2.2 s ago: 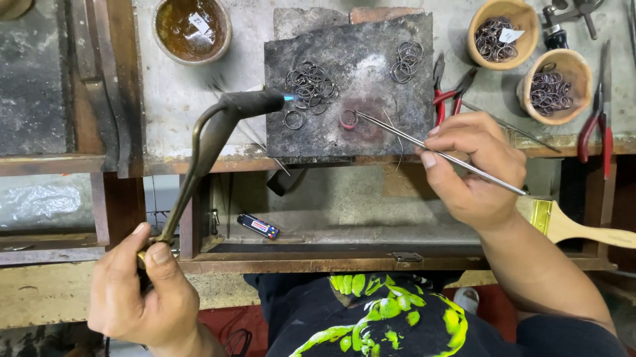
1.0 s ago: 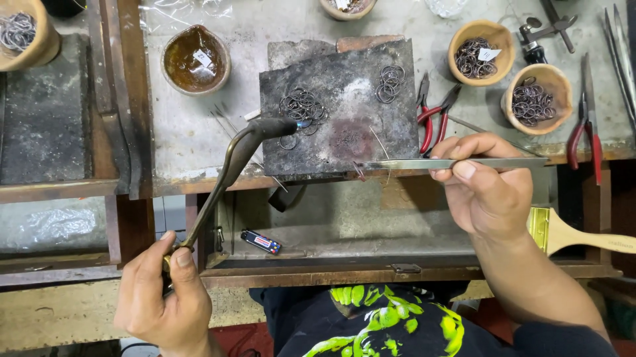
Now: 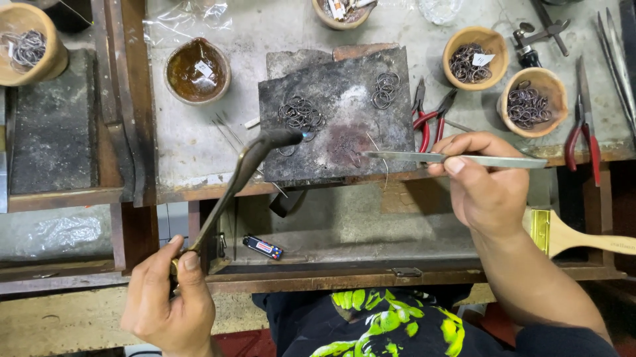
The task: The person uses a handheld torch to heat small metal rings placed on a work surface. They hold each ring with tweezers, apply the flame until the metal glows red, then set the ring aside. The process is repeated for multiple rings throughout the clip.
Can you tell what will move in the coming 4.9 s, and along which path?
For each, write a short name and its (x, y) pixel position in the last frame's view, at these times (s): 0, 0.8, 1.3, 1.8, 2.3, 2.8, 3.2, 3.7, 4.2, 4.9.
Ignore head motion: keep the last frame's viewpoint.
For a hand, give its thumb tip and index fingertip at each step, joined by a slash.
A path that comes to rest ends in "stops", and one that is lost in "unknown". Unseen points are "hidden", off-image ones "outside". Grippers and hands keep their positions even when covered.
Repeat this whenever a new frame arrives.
brass gas torch: (225, 201) (256, 200) (257, 194) (262, 195) (266, 192) (270, 193) (271, 192) (272, 192) (265, 194) (249, 191)
long steel tweezers: (455, 160) (434, 165) (438, 164) (425, 170) (424, 171) (422, 170) (421, 169) (421, 169) (421, 169) (430, 162)
small metal ring: (356, 157) (343, 131) stops
left hand: (186, 254)/(177, 241) (213, 247)/(201, 233) (214, 241)/(202, 229) (220, 239)/(207, 231) (221, 241)/(208, 228) (226, 238)/(213, 223) (227, 236)/(214, 221) (229, 235)/(215, 224) (219, 240)/(208, 227) (205, 242)/(192, 228)
right hand: (450, 162)/(449, 155) (427, 165)/(422, 161) (433, 164)/(432, 157) (418, 171)/(416, 165) (420, 172)/(422, 164) (418, 172)/(422, 165) (417, 172)/(421, 165) (418, 172)/(421, 165) (418, 172)/(422, 165) (425, 164)/(429, 156)

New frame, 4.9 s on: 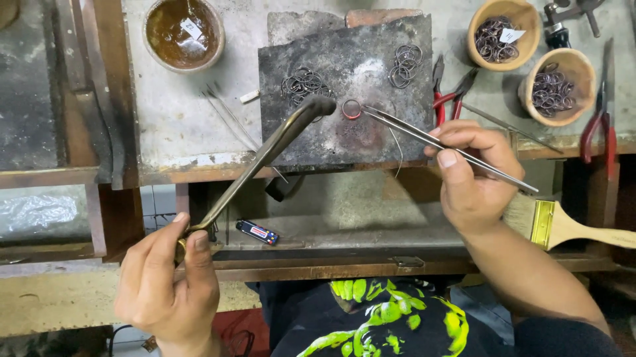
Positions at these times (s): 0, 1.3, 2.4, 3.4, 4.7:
brass gas torch: (246, 176) (220, 176) (192, 185) (256, 193) (244, 186)
long steel tweezers: (450, 150) (464, 117) (430, 131) (454, 190) (461, 137)
small metal ring: (352, 109) (367, 102) hidden hidden hidden
small metal ring: hidden hidden (329, 99) (351, 130) (351, 130)
left hand: (197, 234)/(180, 217) (174, 243)/(161, 227) (154, 259)/(140, 243) (204, 246)/(191, 232) (195, 242)/(181, 229)
right hand: (446, 152)/(449, 143) (463, 113)/(461, 110) (417, 128)/(419, 115) (445, 191)/(445, 179) (446, 138)/(444, 126)

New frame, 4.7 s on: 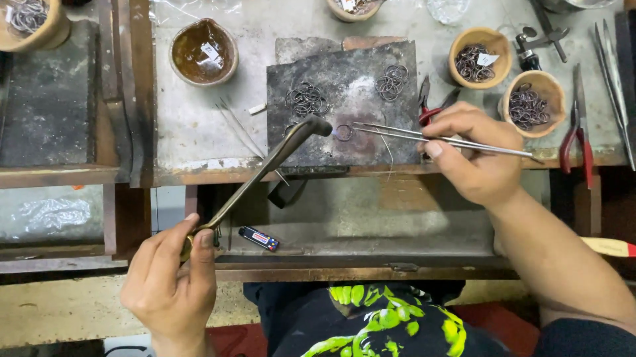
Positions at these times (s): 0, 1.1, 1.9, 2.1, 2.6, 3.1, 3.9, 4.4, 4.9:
brass gas torch: (250, 183) (244, 186) (250, 192) (247, 187) (248, 188) (244, 185) (273, 183) (262, 189) (273, 181)
long steel tweezers: (442, 140) (440, 171) (430, 151) (440, 133) (445, 153) (451, 181) (448, 153) (446, 166) (443, 168)
small metal ring: (344, 132) (349, 144) (341, 138) (347, 135) stops
thin solder wire: (386, 147) (386, 147) (386, 147) (386, 147) (386, 147) (386, 147) (398, 169) (383, 176) (383, 182)
left hand: (205, 231)/(192, 219) (197, 236)/(185, 224) (199, 242)/(187, 230) (199, 239)/(186, 227) (202, 238)/(189, 228) (201, 237)/(187, 224) (227, 229)/(211, 217) (219, 236)/(203, 226) (231, 223)/(213, 216)
right hand: (429, 140)/(428, 131) (425, 167)/(420, 153) (425, 151)/(419, 143) (428, 135)/(424, 124) (428, 147)/(426, 140) (441, 179)/(444, 169) (457, 152)/(452, 144) (450, 164)/(447, 155) (447, 169)/(443, 160)

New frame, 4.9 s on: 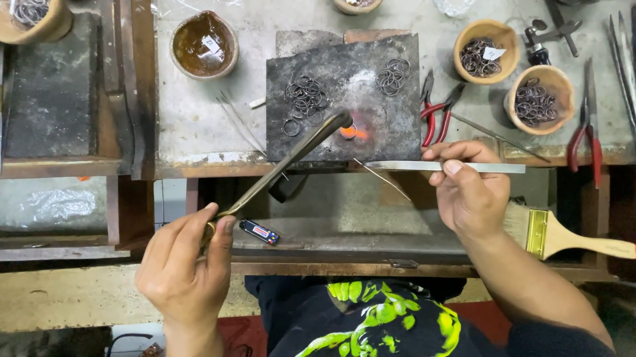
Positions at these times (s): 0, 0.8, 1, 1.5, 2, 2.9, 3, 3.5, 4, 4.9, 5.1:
brass gas torch: (272, 176) (276, 185) (274, 185) (247, 182) (245, 180) (263, 187) (262, 187) (269, 187) (239, 184) (269, 185) (262, 182)
long steel tweezers: (445, 166) (445, 166) (443, 166) (455, 156) (437, 170) (421, 176) stops
thin solder wire: (384, 178) (381, 175) (379, 173) (388, 133) (387, 125) stops
left hand: (229, 217)/(212, 209) (229, 230)/(214, 219) (226, 232)/(213, 219) (200, 236)/(190, 221) (199, 234)/(190, 220) (210, 234)/(202, 222) (210, 235)/(199, 223) (218, 233)/(206, 221) (193, 237)/(183, 220) (217, 231)/(204, 219) (213, 228)/(202, 216)
right hand: (449, 166)/(445, 157) (449, 166)/(449, 158) (448, 166)/(447, 158) (455, 154)/(455, 148) (441, 178)/(442, 165) (425, 184)/(425, 170) (426, 184)/(426, 170) (422, 184)/(423, 171) (424, 183)/(424, 173) stops

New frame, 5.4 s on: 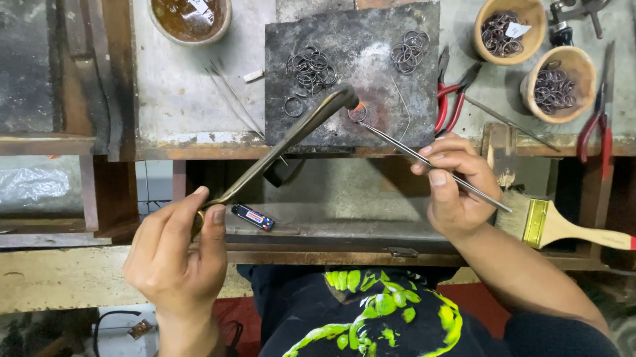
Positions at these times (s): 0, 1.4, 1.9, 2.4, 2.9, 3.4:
brass gas torch: (268, 159) (241, 160) (261, 168) (276, 172) (267, 169) (266, 169)
long steel tweezers: (435, 167) (466, 148) (462, 145) (455, 146) (455, 143) (453, 141)
thin solder wire: (405, 108) (405, 108) (401, 149) (390, 149) (391, 145) (390, 141)
left hand: (215, 207)/(201, 192) (190, 218)/(176, 203) (204, 222)/(190, 207) (224, 219)/(207, 209) (210, 223)/(196, 209) (208, 222)/(196, 208)
right hand: (437, 172)/(433, 164) (466, 148)/(464, 143) (469, 145)/(467, 136) (461, 147)/(455, 138) (460, 145)/(457, 137) (459, 140)/(454, 133)

